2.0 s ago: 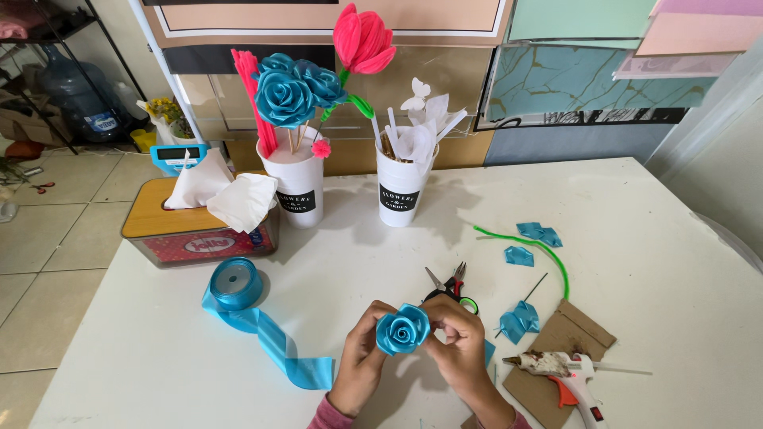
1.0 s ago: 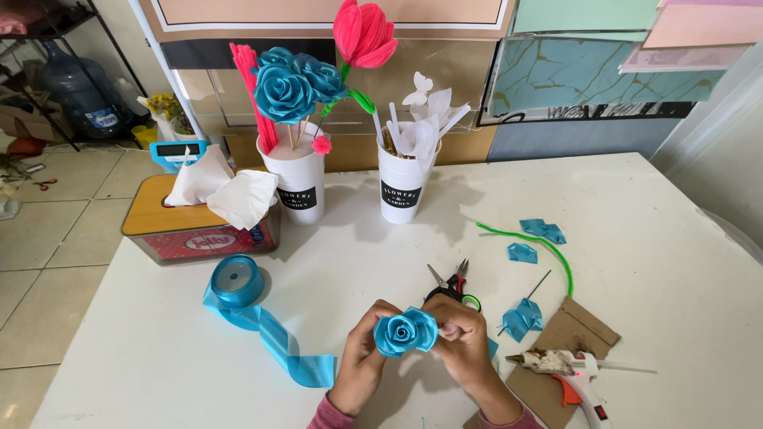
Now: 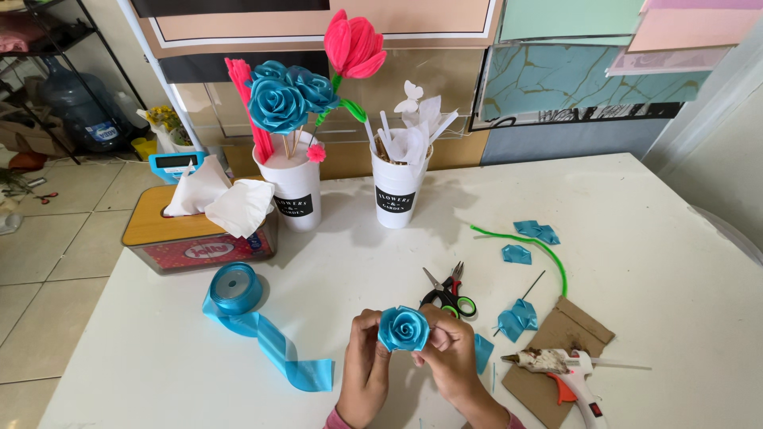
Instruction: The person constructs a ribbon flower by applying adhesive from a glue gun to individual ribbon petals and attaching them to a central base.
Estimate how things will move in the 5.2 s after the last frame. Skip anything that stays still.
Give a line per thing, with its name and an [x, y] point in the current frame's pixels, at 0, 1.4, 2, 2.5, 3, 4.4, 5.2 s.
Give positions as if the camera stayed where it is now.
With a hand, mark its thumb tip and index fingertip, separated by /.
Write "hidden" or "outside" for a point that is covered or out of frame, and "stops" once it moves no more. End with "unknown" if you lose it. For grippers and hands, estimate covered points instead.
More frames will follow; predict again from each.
right hand: [404, 336]/[409, 337] [404, 341]/[414, 345] [404, 343]/[412, 341] [407, 349]/[414, 344] [412, 349]/[411, 340] [410, 340]/[410, 346] [402, 343]/[410, 335]

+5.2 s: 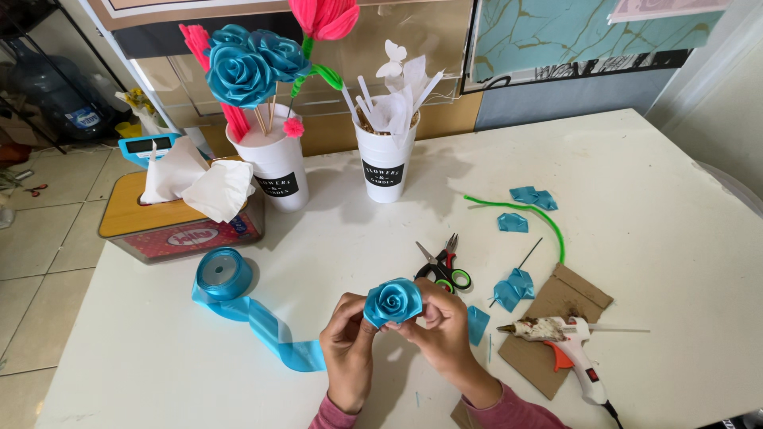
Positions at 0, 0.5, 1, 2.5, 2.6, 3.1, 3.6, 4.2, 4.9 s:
blue ribbon rose: [392, 303] [388, 298] [396, 304] [386, 305] [382, 303] [394, 313] [396, 311] [394, 319] [394, 317]

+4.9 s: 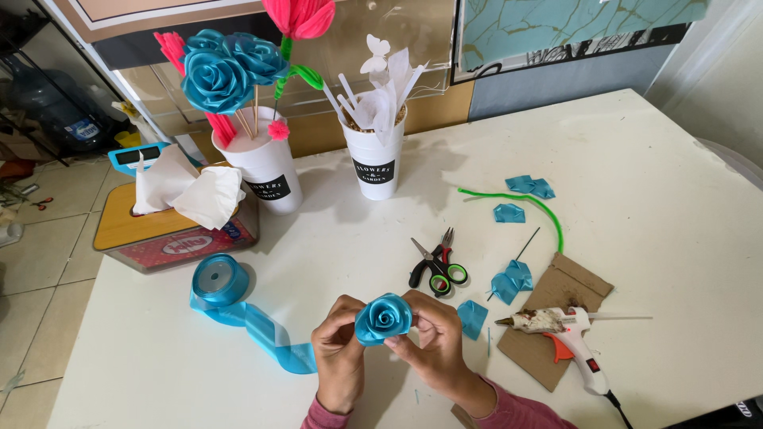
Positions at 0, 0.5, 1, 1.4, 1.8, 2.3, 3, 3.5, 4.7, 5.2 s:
blue ribbon rose: [384, 319] [384, 339] [375, 348] [378, 345] [379, 343] [365, 328] [366, 329] [358, 334] [355, 324] [356, 322]
blue ribbon petal: hidden hidden [398, 336] [400, 335] [400, 327] [393, 319] [398, 311] [396, 317] [389, 323] [387, 326]
left hand: [376, 322]/[372, 321] [371, 329]/[371, 331] [369, 335]/[366, 332] [370, 333]/[368, 338] [370, 331]/[369, 331] [374, 328]/[368, 336] [376, 326]/[369, 329] stops
right hand: [384, 332]/[388, 326] [384, 356]/[390, 331] [385, 362]/[383, 341] [383, 359]/[385, 341] [379, 338]/[385, 337] [388, 321]/[387, 322] [396, 311]/[398, 317] [391, 318]/[393, 321] [383, 322]/[385, 322] [383, 327]/[383, 326]

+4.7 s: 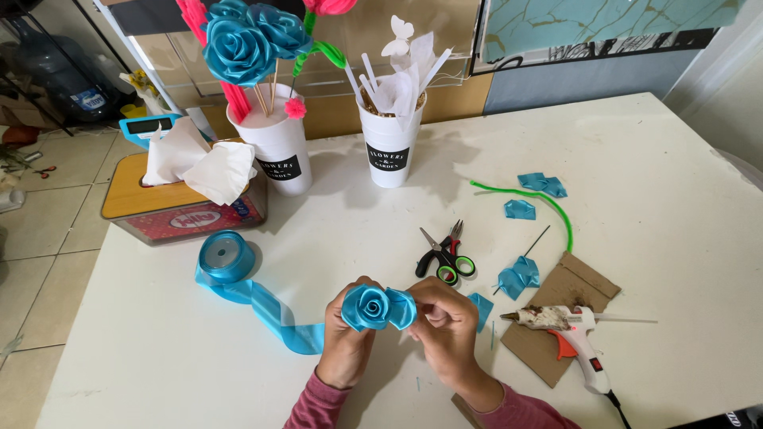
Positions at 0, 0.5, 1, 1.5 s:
blue ribbon rose: [366, 307] [367, 306] [386, 310] [395, 314]

